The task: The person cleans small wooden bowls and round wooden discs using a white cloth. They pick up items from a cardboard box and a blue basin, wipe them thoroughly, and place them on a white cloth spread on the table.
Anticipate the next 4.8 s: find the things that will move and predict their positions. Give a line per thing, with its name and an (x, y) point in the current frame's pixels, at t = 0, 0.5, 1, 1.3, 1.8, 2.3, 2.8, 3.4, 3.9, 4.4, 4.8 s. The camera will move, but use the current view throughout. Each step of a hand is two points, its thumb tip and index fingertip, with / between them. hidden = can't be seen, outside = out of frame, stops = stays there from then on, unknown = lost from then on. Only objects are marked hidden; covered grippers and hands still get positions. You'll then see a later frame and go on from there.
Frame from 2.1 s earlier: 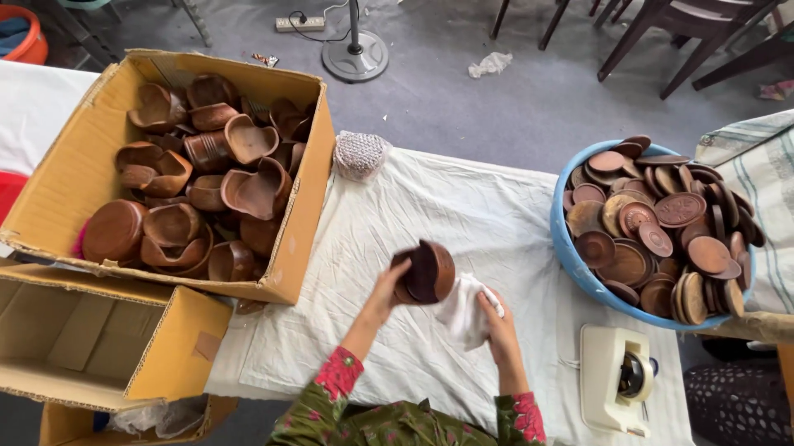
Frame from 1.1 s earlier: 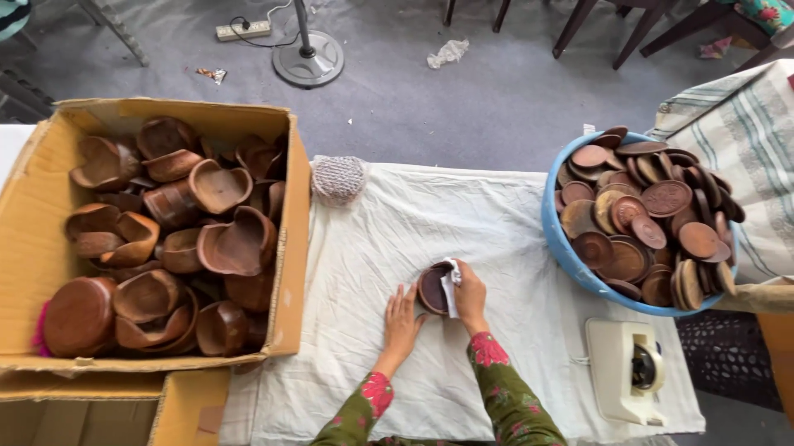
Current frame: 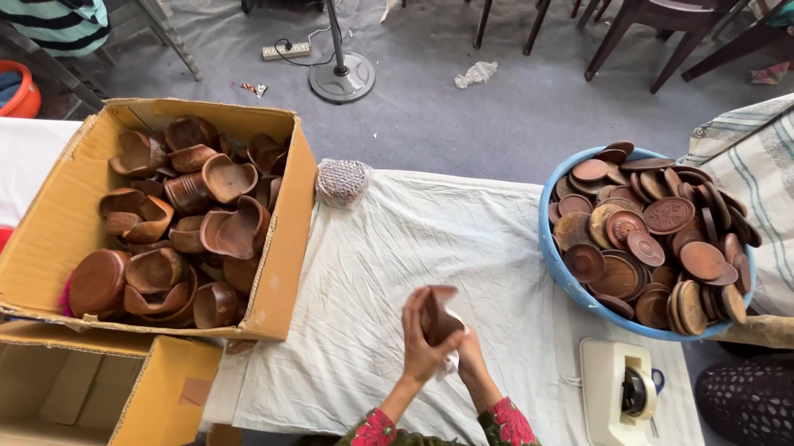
dark wooden bowl: (438, 316) (433, 306) (438, 310) (432, 300) (442, 311) (434, 318) (435, 321) (430, 331) (439, 329) (431, 322) (427, 328)
white wiping cloth: (450, 353) (440, 335) (463, 330) (452, 319) (458, 336) (453, 351) (461, 358) (451, 366) (471, 342) (454, 340) (436, 341)
left hand: (463, 334)/(425, 289) (409, 300)/(421, 284) (450, 317)/(419, 288) (437, 304)/(418, 278) (443, 316)/(424, 289) (411, 300)/(444, 300) (406, 311)/(440, 310) (402, 318)/(421, 313) (453, 348)/(428, 308) (443, 319)/(428, 296) (413, 312)/(418, 306)
right hand: (457, 317)/(445, 317) (436, 334)/(447, 314) (466, 316)/(462, 321) (452, 303)/(447, 303) (460, 325)/(453, 326) (448, 342)/(450, 343) (467, 336)/(463, 343) (456, 362)/(450, 355) (475, 310)/(464, 312) (455, 316)/(458, 309) (434, 326)/(447, 314)

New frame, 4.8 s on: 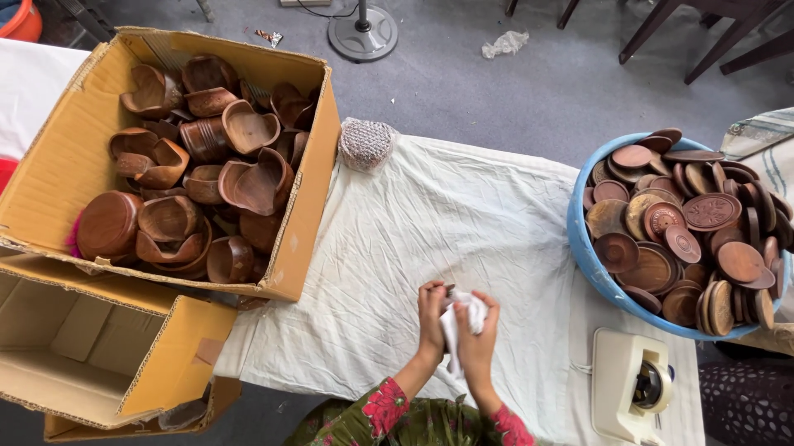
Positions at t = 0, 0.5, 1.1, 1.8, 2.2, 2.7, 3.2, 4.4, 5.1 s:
dark wooden bowl: (450, 307) (456, 307) (438, 303) (456, 329) (447, 315) (457, 314) (484, 318) (456, 320) (433, 317)
white wiping cloth: (460, 322) (470, 334) (461, 297) (455, 303) (468, 317) (465, 312) (506, 307) hidden (445, 340)
left hand: (437, 289)/(441, 284) (444, 288)/(446, 278) (421, 273)/(455, 276) (442, 292)/(448, 280) (433, 280)/(446, 279) (446, 283)/(462, 280) (488, 346)/(486, 294) (463, 306)/(459, 279) (417, 294)/(434, 301)
right hand: (460, 307)/(474, 296) (475, 313)/(484, 304) (447, 332)/(440, 308) (453, 330)/(452, 318) (452, 320)/(453, 301) (469, 309)/(453, 304) (496, 292)/(479, 290) (449, 329)/(446, 329) (443, 341)/(450, 333)

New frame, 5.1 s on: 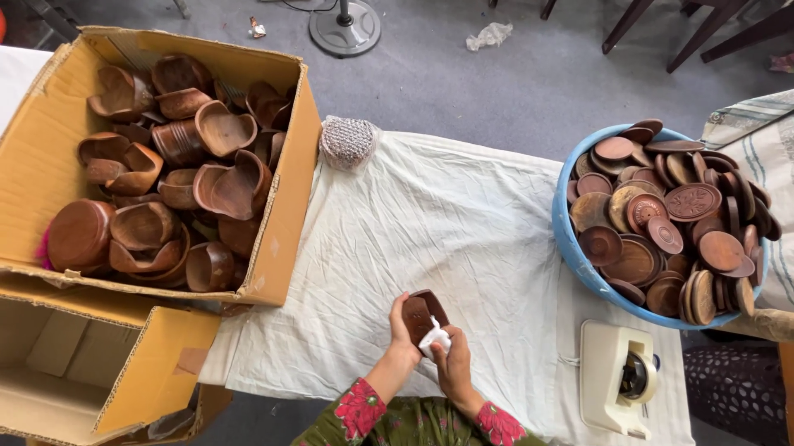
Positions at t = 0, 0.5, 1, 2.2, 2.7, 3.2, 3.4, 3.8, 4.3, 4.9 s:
dark wooden bowl: (423, 317) (447, 311) (432, 328) (448, 306) (449, 260) stops
white wiping cloth: (435, 339) (462, 319) (448, 334) (463, 292) (439, 271) (452, 324) (435, 324) (416, 336) (438, 333) (430, 331)
left hand: (406, 294)/(424, 301) (467, 337)/(456, 294) (431, 298)/(430, 289) (452, 302)/(441, 271) (406, 305)/(404, 289) (433, 317)/(431, 304) (422, 313)/(418, 309) (404, 316)/(385, 282) (437, 329)/(431, 321) (423, 324)/(417, 318)
right hand: (434, 341)/(440, 332) (472, 285)/(446, 287) (464, 306)/(440, 321) (460, 282)/(448, 286) (439, 275)/(440, 272) (496, 306)/(452, 304) (441, 321)/(438, 309) (427, 323)/(425, 312) (564, 287)/(563, 278) (623, 262)/(655, 244)

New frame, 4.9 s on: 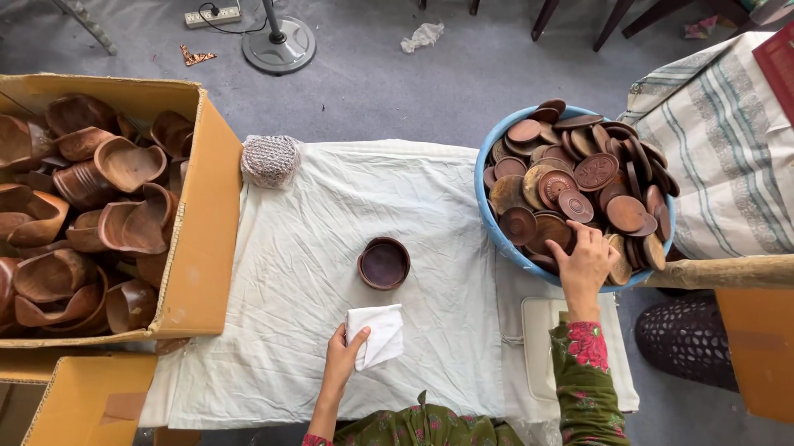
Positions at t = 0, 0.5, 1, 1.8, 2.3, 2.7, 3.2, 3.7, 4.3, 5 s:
white wiping cloth: (376, 334) (337, 315) (381, 292) (367, 328) (370, 332) (392, 309) (362, 288) (375, 296) (375, 311) (349, 310)
reddish-brown wooden disc: (550, 235) (556, 239) hidden hidden hidden (367, 294) (356, 299) (363, 293) (371, 286) (361, 279)
left hand: (366, 329)/(364, 323) (327, 314)/(323, 308) (400, 342)/(394, 305) (360, 304)/(391, 290) (360, 310)/(381, 292) (377, 298)/(350, 263) (341, 279)/(366, 258) (379, 290)/(386, 263) (385, 287)/(370, 255) (335, 266)/(365, 249)
right hand: (547, 242)/(572, 221) (567, 241)/(582, 228) (417, 300)/(414, 293) (357, 348)/(371, 304) (368, 342)/(381, 303) (391, 311)/(388, 296) (370, 292)/(369, 270) (382, 298)/(386, 263) (372, 312)/(385, 283) (352, 317)/(356, 284)

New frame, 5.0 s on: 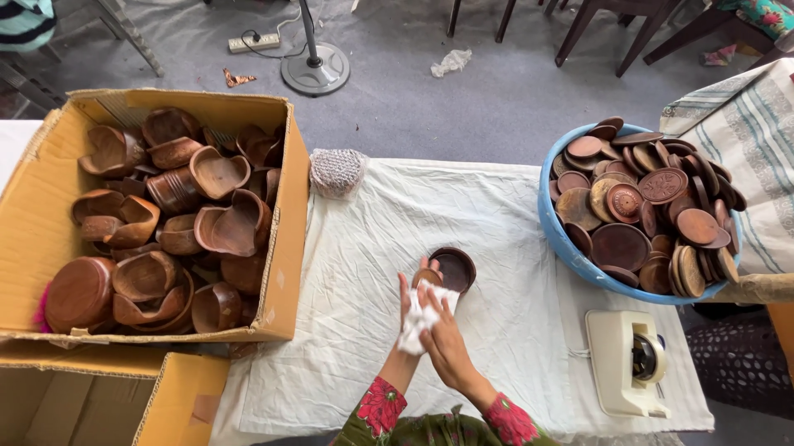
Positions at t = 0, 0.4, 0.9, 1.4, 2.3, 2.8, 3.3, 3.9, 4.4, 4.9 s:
white wiping cloth: (424, 316) (427, 314) (454, 313) (471, 310) (465, 342) (487, 339) (488, 339) (473, 342) (473, 348) (473, 349)
reddish-brown wooden disc: (427, 286) (434, 295) (443, 307) (453, 319) (465, 349) (470, 363) (452, 268) stops
left hand: (400, 274)/(426, 257) (421, 280)/(445, 262) (463, 293)/(442, 257) (443, 290)/(462, 274) (475, 337)/(465, 298) (474, 386)/(472, 333) (454, 283)/(444, 248) (441, 276)/(415, 240) (436, 271)/(416, 247) (453, 286)/(428, 255)
right hand: (427, 323)/(429, 290) (417, 329)/(426, 285) (465, 306)/(447, 293) (464, 310)/(467, 300) (474, 331)/(450, 317) (481, 344)/(483, 336) (495, 333)/(492, 326) (480, 333)/(474, 329) (481, 337)/(473, 334) (480, 339)/(472, 337)

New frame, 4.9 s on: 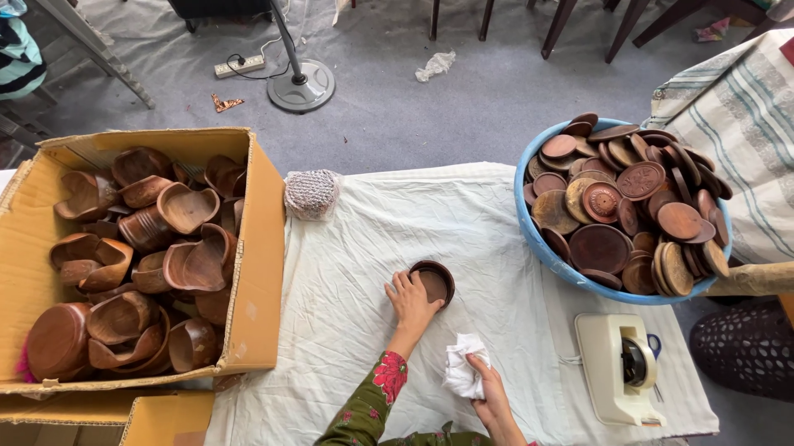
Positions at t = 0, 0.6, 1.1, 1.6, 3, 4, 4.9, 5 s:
white wiping cloth: (465, 365) (471, 372) (487, 378) (490, 381) (451, 344) (418, 330) (446, 327) (438, 324)
reddish-brown wooden disc: (429, 286) (439, 271) (514, 196) (544, 176) stops
mottled tan wooden disc: (555, 211) (555, 211) (555, 211) (555, 211) (404, 341) (413, 361) (421, 351) (419, 352)
left hand: (441, 301)/(413, 272) (439, 268)/(434, 261) (497, 197)/(485, 189) (552, 204)/(527, 176) (380, 330)/(390, 325) (396, 331)/(428, 315) (392, 316)/(403, 304) (384, 314)/(416, 302)
right hand: (472, 355)/(465, 353) (479, 363)/(472, 359) (496, 368)/(486, 361) (495, 371)/(485, 363) (470, 337)/(455, 332) (412, 349)/(418, 312) (445, 331)/(440, 320) (442, 327)/(434, 318)

